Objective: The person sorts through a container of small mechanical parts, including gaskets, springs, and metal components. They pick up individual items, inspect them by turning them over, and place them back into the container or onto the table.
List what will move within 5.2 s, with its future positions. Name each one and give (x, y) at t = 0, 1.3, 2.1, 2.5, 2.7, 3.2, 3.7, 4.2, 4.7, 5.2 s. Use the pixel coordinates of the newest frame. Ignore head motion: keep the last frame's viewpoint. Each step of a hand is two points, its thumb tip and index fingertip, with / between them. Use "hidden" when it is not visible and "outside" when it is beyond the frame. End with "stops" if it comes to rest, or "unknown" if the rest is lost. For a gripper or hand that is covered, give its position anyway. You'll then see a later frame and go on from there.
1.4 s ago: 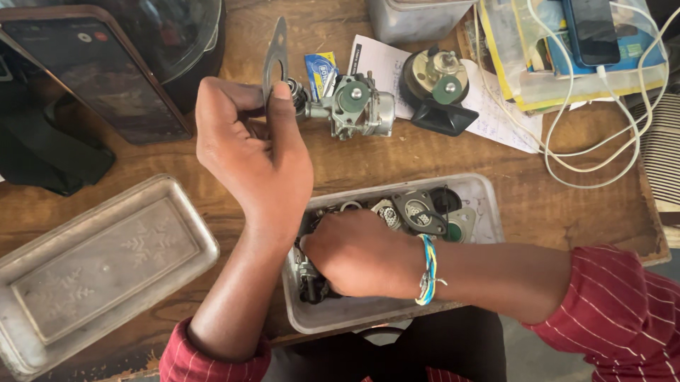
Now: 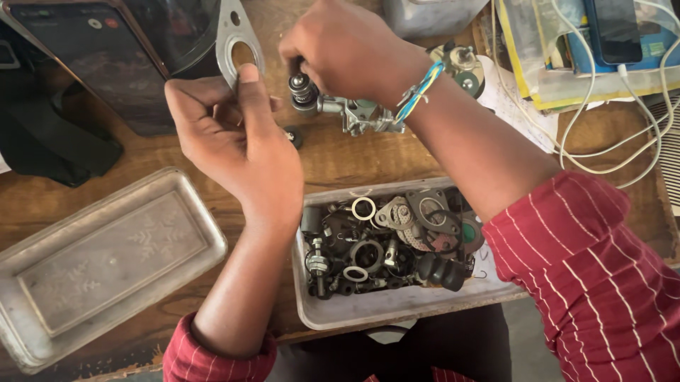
flat grey metal flange gasket: (239, 51) (266, 52) (268, 58) (267, 59) (272, 57) (266, 55) (263, 60) (265, 58) (247, 63) (258, 60)
small metal coil spring: (301, 85) (311, 90) (305, 89) (305, 88) (308, 88) (316, 88) (312, 94) (305, 93) (298, 95) (298, 95)
left hand: (247, 72)/(237, 104) (271, 68)/(260, 102) (272, 66)/(259, 102) (272, 68)/(259, 99) (275, 66)/(263, 102) (273, 68)/(260, 103) (268, 71)/(256, 108) (269, 68)/(258, 106) (254, 65)/(245, 102) (263, 69)/(254, 104)
right hand: (306, 66)/(297, 65) (319, 96)/(317, 68) (315, 101)/(325, 80) (311, 98)/(321, 76) (313, 94)/(324, 72) (317, 61)/(310, 45) (307, 85)/(314, 62) (323, 85)/(325, 79) (378, 170)/(358, 152) (354, 109)/(337, 92)

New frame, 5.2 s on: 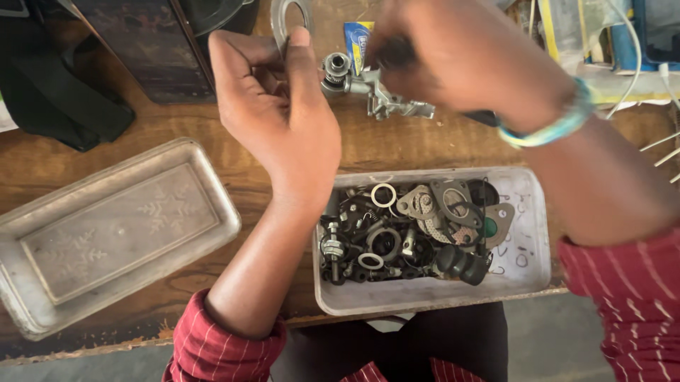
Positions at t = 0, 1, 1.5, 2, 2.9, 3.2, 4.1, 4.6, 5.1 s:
flat grey metal flange gasket: (291, 21) (301, 22) (302, 25) (303, 25) (309, 29) (313, 25) (389, 27) (393, 31) (395, 89)
small metal coil spring: (337, 66) (337, 57) (335, 59) (338, 63) (343, 71) (343, 59) (338, 50) stops
black ribbed rubber boot: (462, 264) (462, 264) (462, 264) (462, 264) (462, 264) (462, 264) (462, 264) (449, 247) (420, 238)
left hand: (295, 31)/(282, 71) (304, 29)/(289, 73) (305, 30)/(288, 74) (309, 35)/(293, 68) (313, 33)/(298, 68) (317, 37)/(300, 67) (376, 52)/(356, 55) (380, 43)/(357, 48) (396, 87)/(393, 90)
right hand: (383, 86)/(365, 65) (344, 77)/(328, 47) (345, 67)/(335, 45) (331, 68)/(351, 44) (337, 67)/(361, 41) (341, 66)/(353, 38) (428, 208)/(404, 196) (465, 269)/(425, 239) (442, 198)/(442, 181)

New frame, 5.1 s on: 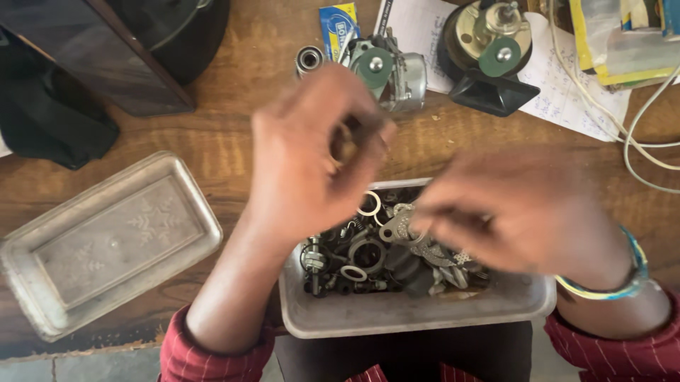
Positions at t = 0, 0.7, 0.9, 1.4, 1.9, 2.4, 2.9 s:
flat grey metal flange gasket: (367, 125) (431, 173) (429, 174) (436, 178) (429, 176) (422, 181) (421, 183)
left hand: (370, 121)/(361, 129) (138, 32)/(74, 20) (130, 112)/outside (152, 101)/outside (96, 89)/outside (108, 84)/outside (106, 81)/outside
right hand: (430, 234)/(434, 213) (442, 178)/(471, 169) (442, 177)/(473, 171) (445, 179)/(475, 169) (434, 176)/(464, 171) (428, 185)/(452, 173) (427, 187)/(452, 176)

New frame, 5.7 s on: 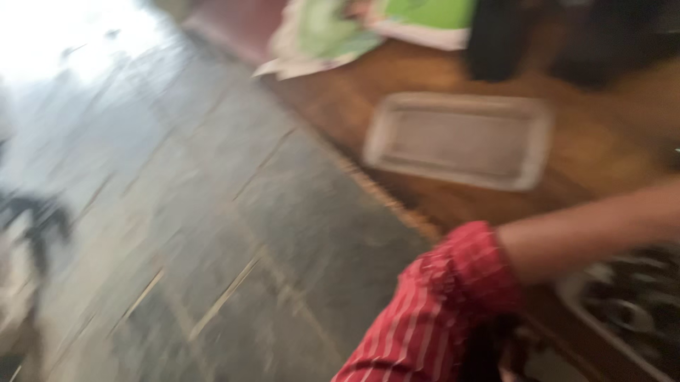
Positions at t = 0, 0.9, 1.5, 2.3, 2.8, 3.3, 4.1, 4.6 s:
right hand: (582, 193)/(591, 175) outside outside outside outside outside outside outside

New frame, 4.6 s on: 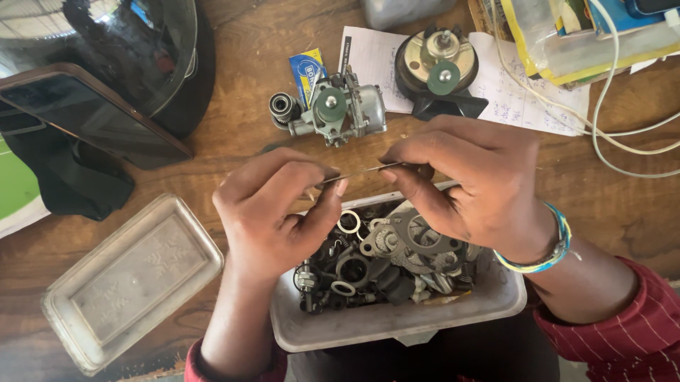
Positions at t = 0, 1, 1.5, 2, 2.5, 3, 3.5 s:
left hand: (336, 179)/(319, 182) (338, 181)/(317, 185) (339, 180)/(318, 184) (346, 185)/(319, 187) (340, 179)/(320, 184) (339, 199)/(342, 193) (344, 202)/(338, 189)
right hand: (388, 163)/(400, 155) (389, 166)/(403, 163) (390, 170)/(407, 166) (387, 197)/(380, 194) (387, 185)/(373, 188) (388, 173)/(421, 182) (383, 168)/(401, 168)

